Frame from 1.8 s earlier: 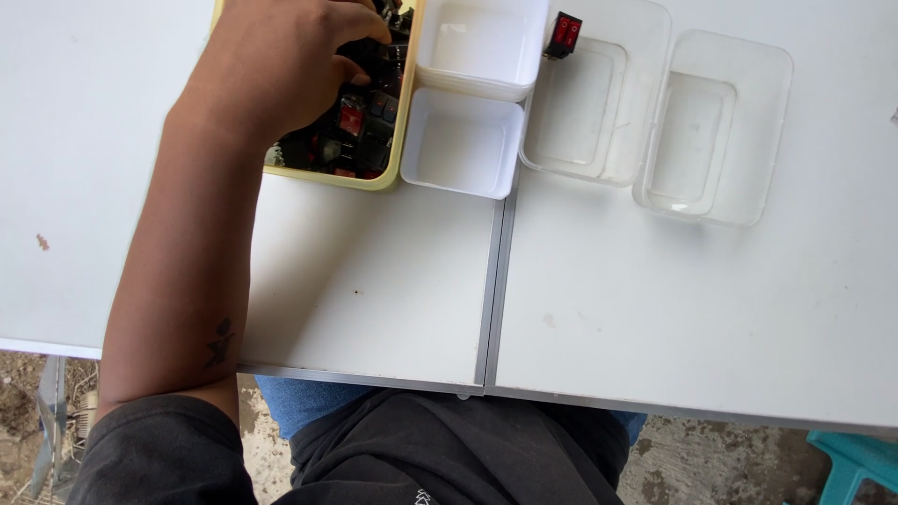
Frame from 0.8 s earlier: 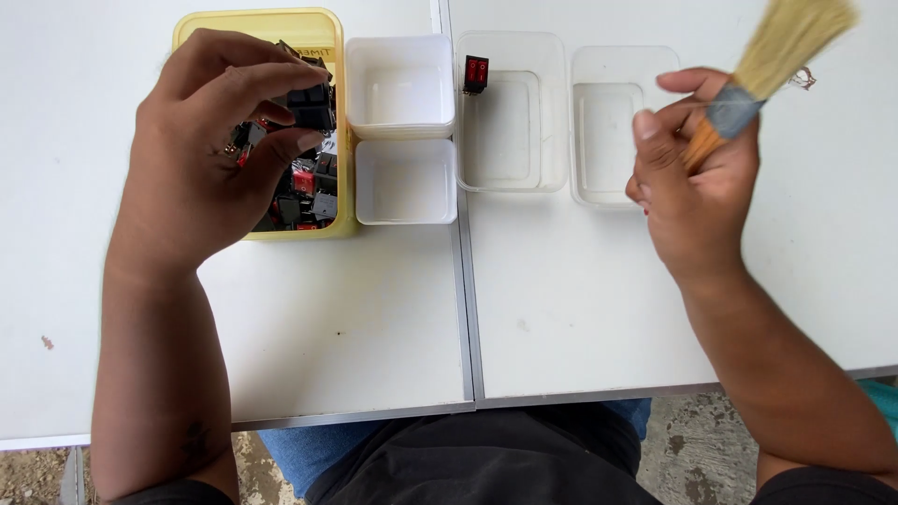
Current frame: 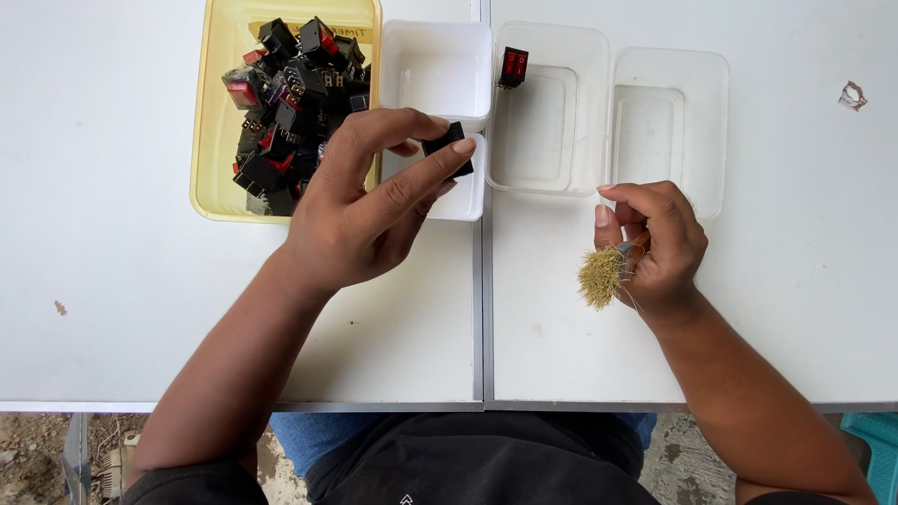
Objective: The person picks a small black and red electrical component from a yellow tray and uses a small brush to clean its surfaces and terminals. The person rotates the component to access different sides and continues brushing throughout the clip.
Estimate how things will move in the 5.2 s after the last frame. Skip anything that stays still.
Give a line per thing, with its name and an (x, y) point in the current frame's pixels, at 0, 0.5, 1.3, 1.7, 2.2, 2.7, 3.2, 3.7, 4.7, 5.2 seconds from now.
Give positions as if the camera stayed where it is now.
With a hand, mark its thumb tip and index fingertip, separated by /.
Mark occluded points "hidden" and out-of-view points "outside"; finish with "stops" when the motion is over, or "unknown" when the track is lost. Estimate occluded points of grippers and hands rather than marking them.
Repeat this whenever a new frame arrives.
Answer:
small paintbrush with orange handle: (617, 262) (617, 253) (608, 218) (610, 211) (604, 188) (603, 185) (609, 183) (603, 182) (593, 209) (602, 253)
black rocker switch: (449, 150) (452, 166) (466, 167) (491, 193) (503, 208) (270, 169) hidden hidden hidden hidden
black and red double rocker switch: hidden hidden hidden hidden hidden hidden hidden (296, 116) (489, 234) (489, 239)
left hand: (436, 162)/(463, 142) (431, 180)/(467, 169) (459, 194)/(459, 157) (476, 211)/(498, 176) (497, 223)/(501, 171) (290, 183)/(315, 135) (282, 118)/(285, 85) (240, 124)/(267, 82) (492, 253)/(493, 210) (495, 263)/(494, 217)
right hand: (607, 204)/(609, 192) (604, 197)/(606, 188) (615, 222)/(618, 209) (611, 224)/(630, 201) (617, 193)/(618, 176) (614, 185)/(613, 172) (620, 182)/(621, 166) (612, 179)/(615, 165) (620, 212)/(614, 180) (603, 265)/(636, 247)

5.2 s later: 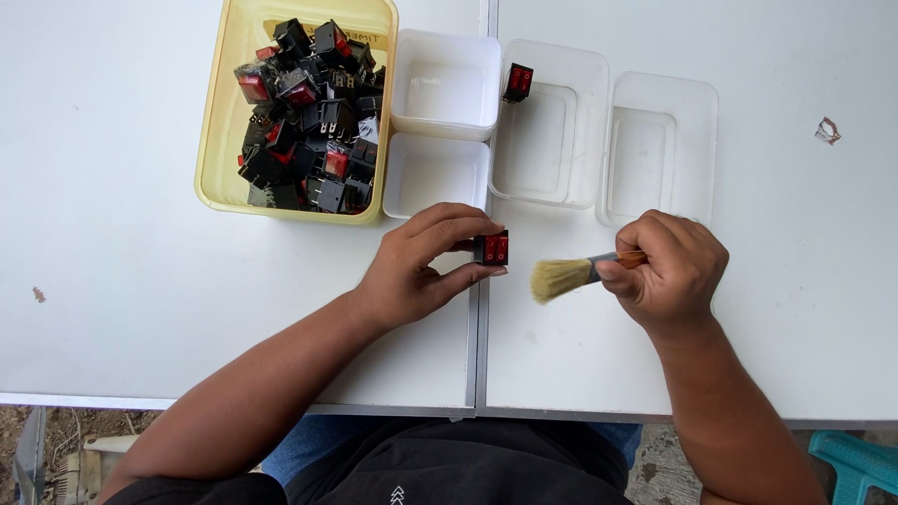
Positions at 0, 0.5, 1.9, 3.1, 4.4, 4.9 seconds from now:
small paintbrush with orange handle: (598, 268) (587, 225) (567, 257) (571, 266) (595, 222) (569, 264)
right hand: (599, 279)/(629, 264) (575, 235)/(606, 221) (553, 263)/(584, 233) (555, 270)/(582, 237) (575, 245)/(601, 215) (558, 278)/(589, 238)

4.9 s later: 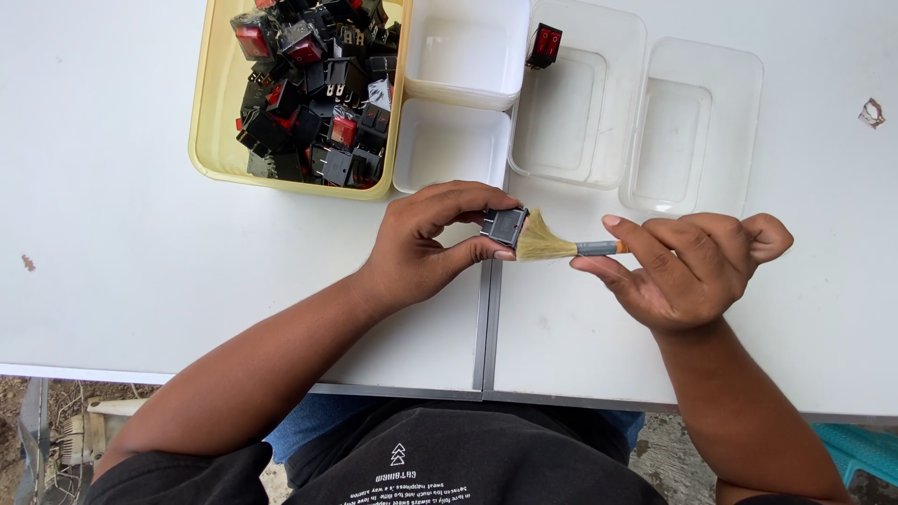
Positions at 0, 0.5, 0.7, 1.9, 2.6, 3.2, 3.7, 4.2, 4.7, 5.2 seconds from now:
small paintbrush with orange handle: (592, 248) (603, 242) (596, 239) (592, 256) (573, 265) (607, 344) (597, 316) (601, 280) (628, 223) (600, 244)
black and red double rocker switch: (505, 226) (509, 227) (506, 227) (505, 227) (501, 218) (516, 231) (528, 247) (524, 261) (515, 231) (521, 240)
left hand: (511, 250)/(511, 205) (512, 253)/(512, 204) (513, 254)/(512, 206) (512, 251)/(511, 204) (510, 246)/(508, 199) (508, 251)/(509, 198) (523, 267)/(530, 228) (525, 291)/(542, 242) (515, 267)/(524, 215) (520, 274)/(528, 223)
right hand: (579, 263)/(615, 220) (592, 251)/(620, 215) (583, 248)/(615, 213) (577, 270)/(615, 230) (559, 276)/(594, 236) (552, 291)/(578, 249) (547, 255)/(541, 242) (567, 313)/(578, 221) (596, 236)/(642, 229) (579, 260)/(616, 232)

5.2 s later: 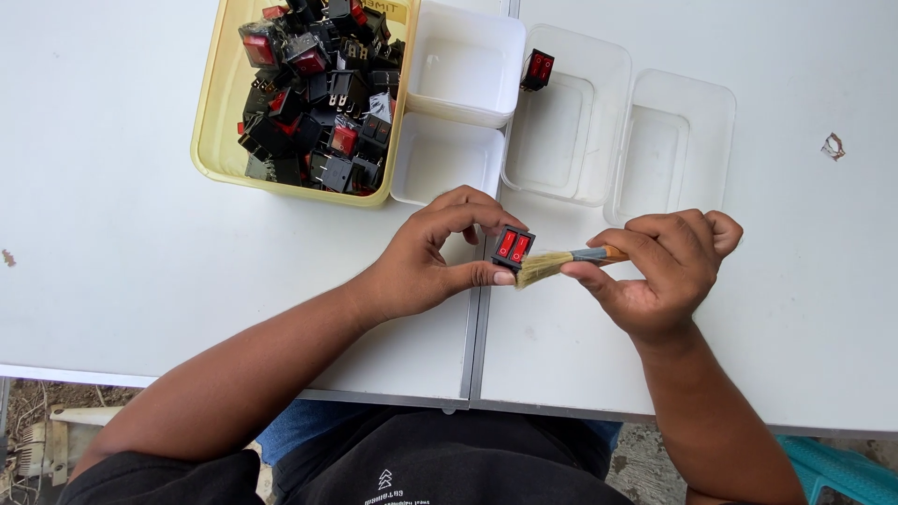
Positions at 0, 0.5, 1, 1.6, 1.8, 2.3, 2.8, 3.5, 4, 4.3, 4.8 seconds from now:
small paintbrush with orange handle: (586, 255) (605, 237) (607, 251) (609, 234) (589, 265) (603, 233) (600, 235) (604, 229) (587, 246) (598, 245) (594, 233)
black and red double rocker switch: (512, 248) (507, 239) (509, 227) (513, 237) (513, 234) (511, 236) (511, 240) (514, 240) (504, 227) (503, 222) (506, 230)
left hand: (511, 281)/(519, 233) (506, 269)/(515, 226) (502, 252)/(506, 211) (503, 257)/(515, 217) (503, 255)/(514, 218) (506, 255)/(511, 219) (508, 264)/(513, 231) (508, 257)/(512, 220) (503, 248)/(506, 207) (502, 244)/(502, 204) (505, 250)/(504, 212)
right hand: (567, 270)/(601, 245) (585, 249)/(606, 233) (588, 267)/(610, 239) (585, 248)/(620, 228) (570, 275)/(611, 239) (567, 250)/(610, 232) (569, 251)/(606, 235) (574, 245)/(610, 226) (558, 259)/(603, 235) (572, 264)/(606, 239) (565, 253)/(601, 235)

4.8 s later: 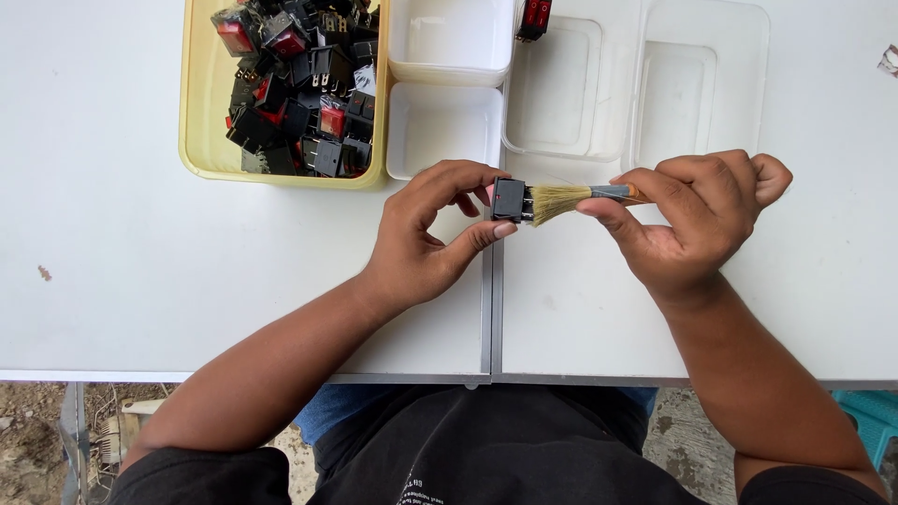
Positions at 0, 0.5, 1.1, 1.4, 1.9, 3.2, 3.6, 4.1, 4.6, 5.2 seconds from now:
small paintbrush with orange handle: (608, 192) (598, 208) (587, 212) (591, 207) (597, 202) (638, 160) (662, 56) (652, 110) (610, 129) (608, 122)
black and red double rocker switch: (508, 199) (501, 190) (505, 189) (505, 187) (508, 190) (508, 151) (516, 54) (521, 106) (521, 118) (524, 110)
left hand: (508, 220)/(504, 180) (506, 217)/(498, 178) (507, 216)/(501, 176) (506, 213)/(501, 176) (509, 218)/(502, 179) (508, 176)/(493, 119) (513, 70)/(514, 37) (512, 103)/(526, 101) (523, 114)/(520, 142) (511, 102)/(528, 127)
right hand: (576, 217)/(617, 194) (571, 221)/(616, 197) (564, 224)/(609, 198) (567, 220)/(608, 195) (569, 222)/(605, 195) (606, 174)/(653, 160) (637, 79)/(683, 74) (622, 134)/(674, 92) (592, 139)/(623, 107) (586, 140)/(618, 108)

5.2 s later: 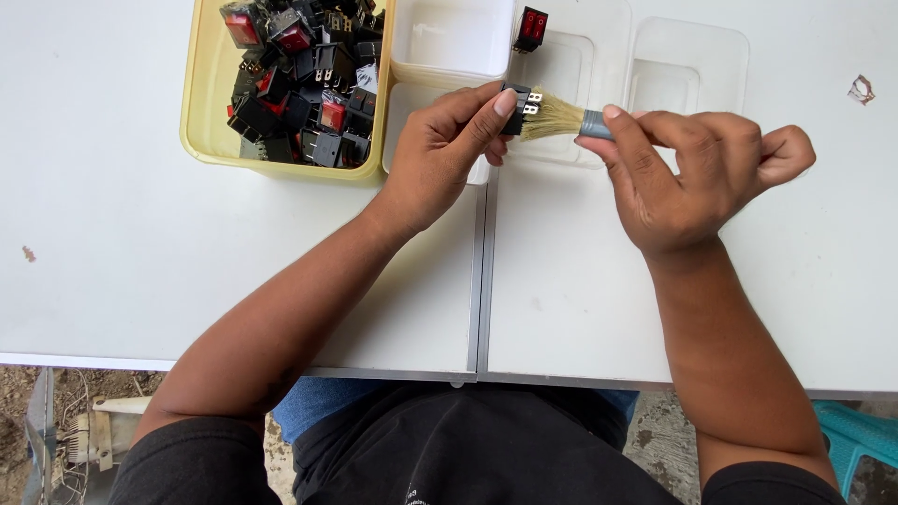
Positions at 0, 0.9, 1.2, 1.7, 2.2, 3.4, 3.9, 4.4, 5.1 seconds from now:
small paintbrush with orange handle: (596, 125) (642, 101) (610, 146) (612, 121) (604, 142) (609, 131) stops
black and red double rocker switch: (518, 109) (515, 121) (522, 132) (522, 146) (517, 141) (520, 145) stops
left hand: (506, 100)/(521, 127) (515, 141)/(503, 105) (513, 151)/(513, 112) (519, 157)/(515, 123) (515, 158)/(515, 120) (529, 163)/(520, 125) (528, 165)/(521, 126) stops
right hand: (575, 141)/(606, 111) (619, 102)/(647, 88) (598, 153)/(614, 121) (590, 130)/(618, 107) (587, 154)/(609, 123) (596, 137)/(615, 113) stops

